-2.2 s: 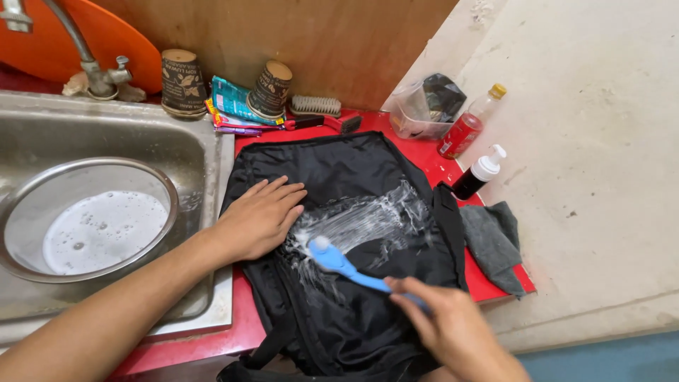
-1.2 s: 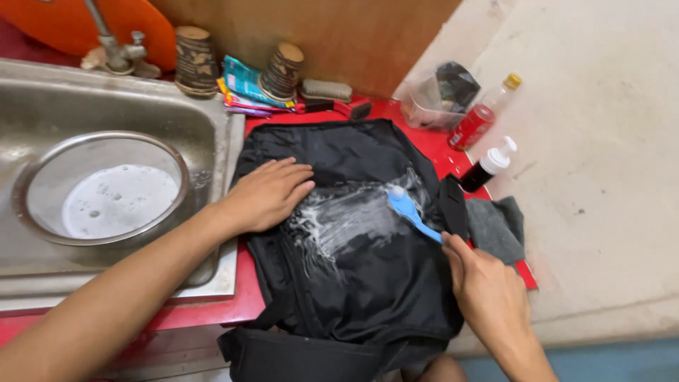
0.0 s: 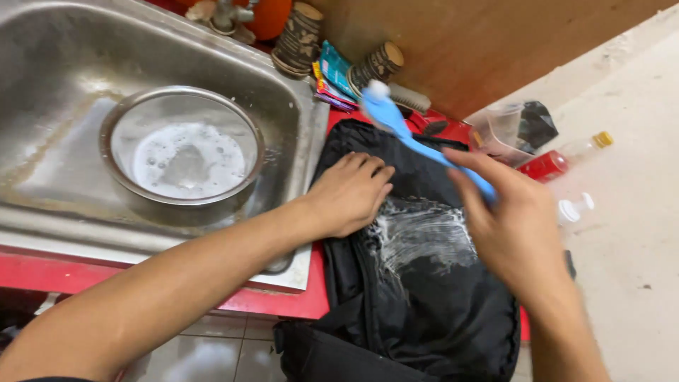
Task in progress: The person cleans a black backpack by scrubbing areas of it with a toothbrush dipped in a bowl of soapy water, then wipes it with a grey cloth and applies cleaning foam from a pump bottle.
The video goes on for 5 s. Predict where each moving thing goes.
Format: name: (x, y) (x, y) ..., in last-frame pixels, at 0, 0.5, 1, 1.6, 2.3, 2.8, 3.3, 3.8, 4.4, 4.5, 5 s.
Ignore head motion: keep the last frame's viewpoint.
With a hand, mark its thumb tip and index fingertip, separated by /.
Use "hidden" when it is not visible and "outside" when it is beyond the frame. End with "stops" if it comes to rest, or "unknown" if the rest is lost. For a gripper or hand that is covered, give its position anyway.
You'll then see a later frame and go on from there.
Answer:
blue scrubbing brush: (421, 149) (484, 286) (515, 286) (511, 258) (482, 263) (522, 272) (521, 252) (523, 274) (495, 298) (481, 299) (450, 314)
left hand: (391, 189)/(391, 169) (389, 194)/(384, 180) (386, 196)/(384, 180) (390, 196)/(383, 184) (392, 198)/(383, 184) (391, 204)/(383, 185) (394, 206)/(385, 186) (387, 214)/(386, 189) stops
right hand: (453, 174)/(448, 155) (504, 327)/(502, 302) (542, 324)/(540, 309) (529, 285)/(528, 276) (504, 290)/(503, 283) (540, 296)/(533, 294) (539, 276)/(534, 270) (547, 303)/(541, 295) (510, 336)/(507, 320) (506, 336)/(500, 319) (476, 353)/(470, 342)

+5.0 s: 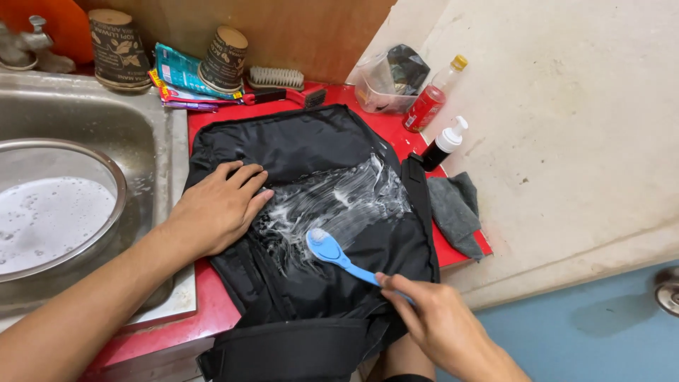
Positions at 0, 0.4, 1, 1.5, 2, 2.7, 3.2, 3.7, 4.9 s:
blue scrubbing brush: (356, 272) (401, 227) (392, 210) (383, 201) (347, 224) (313, 219) (319, 233) (347, 245) (149, 191)
left hand: (268, 199)/(266, 176) (274, 197)/(270, 179) (279, 198)/(274, 180) (276, 200)/(272, 180) (266, 184)/(267, 175) (249, 161)/(264, 159) (244, 153)/(264, 160) (247, 156)/(264, 162) (246, 175)/(229, 171)
right hand: (386, 297)/(381, 289) (429, 248)/(424, 242) (416, 232)/(409, 222) (406, 218)/(404, 215) (378, 242)/(374, 233) (335, 241)/(334, 233) (341, 254)/(337, 246) (371, 272)/(364, 258) (146, 205)/(117, 177)

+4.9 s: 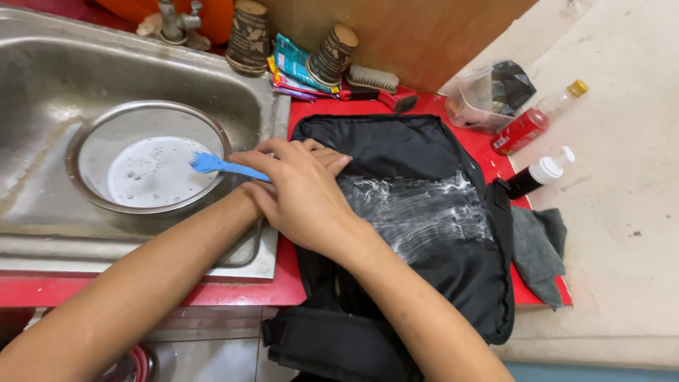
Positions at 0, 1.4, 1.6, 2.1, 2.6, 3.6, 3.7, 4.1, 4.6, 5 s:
blue scrubbing brush: (240, 170) (175, 173) stops
grey cloth: (538, 250) (389, 171) (322, 208) (348, 288) (377, 184) (353, 251) (385, 269) (437, 203) (472, 202) (363, 206)
left hand: (329, 172)/(312, 164) (333, 154)/(340, 111) (305, 186)/(326, 151) (300, 183)/(319, 135) (304, 172)/(319, 133) (319, 170)/(323, 139) (319, 170)/(323, 140) stops
right hand: (247, 184)/(231, 156) (432, 151)/(438, 124) (315, 206)/(313, 174) (390, 295)/(360, 292) (365, 186)/(362, 159) (358, 279)/(341, 261) (402, 284)/(380, 265) (452, 202)/(445, 181) (484, 199)/(484, 169) (372, 227)/(362, 209)

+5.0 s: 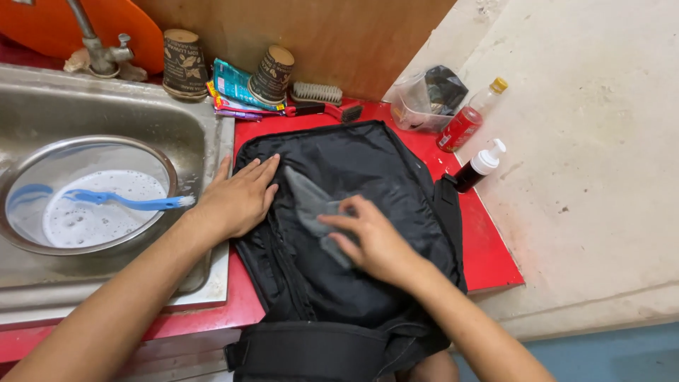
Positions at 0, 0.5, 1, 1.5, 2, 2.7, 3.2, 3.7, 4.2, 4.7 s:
grey cloth: (323, 216) (307, 254) (290, 240) (402, 225) (376, 221) (392, 207) (315, 271) (490, 240) (500, 245) (501, 240)
black backpack: (345, 242) (345, 242) (345, 242) (345, 242) (345, 242) (345, 242) (345, 242) (345, 242) (349, 247) (348, 210)
left hand: (277, 186)/(277, 161) (270, 193)/(278, 163) (271, 194)/(280, 166) (276, 189)/(278, 165) (274, 188)/(276, 164) (273, 188)/(275, 163) (274, 191)/(275, 162) (275, 189)/(271, 153) (285, 148)/(285, 134) (310, 67)/(306, 46)
right hand: (331, 236)/(320, 220) (309, 270)/(293, 254) (292, 241)/(283, 224) (402, 208)/(403, 197) (401, 194)/(399, 178) (430, 193)/(426, 178) (330, 257)/(317, 247) (503, 233)/(515, 212) (465, 259)/(461, 245) (467, 256)/(461, 240)

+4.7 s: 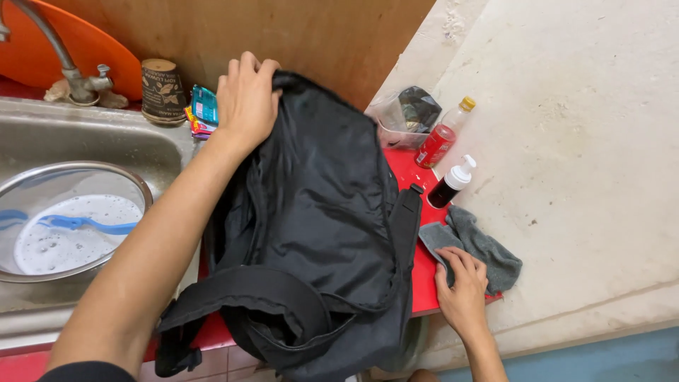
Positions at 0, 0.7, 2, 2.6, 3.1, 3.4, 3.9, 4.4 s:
grey cloth: (472, 250) (465, 275) stops
black backpack: (313, 225) (306, 251) (318, 225) (306, 235) (308, 240) (309, 247) stops
black foam bottle with white pump: (451, 183) (451, 183) (451, 183) (451, 183) (451, 183) (451, 183) (451, 185) (423, 244)
left hand: (278, 91)/(274, 72) outside/(312, 361) (288, 81)/(277, 47) outside/(312, 364) unknown
right hand: (440, 267)/(434, 252) (335, 337)/(337, 299) (345, 287)/(369, 234) (336, 278)/(361, 237) (339, 278)/(365, 236) (353, 331)/(354, 302) (435, 184)/(466, 176) (408, 248)/(424, 180)

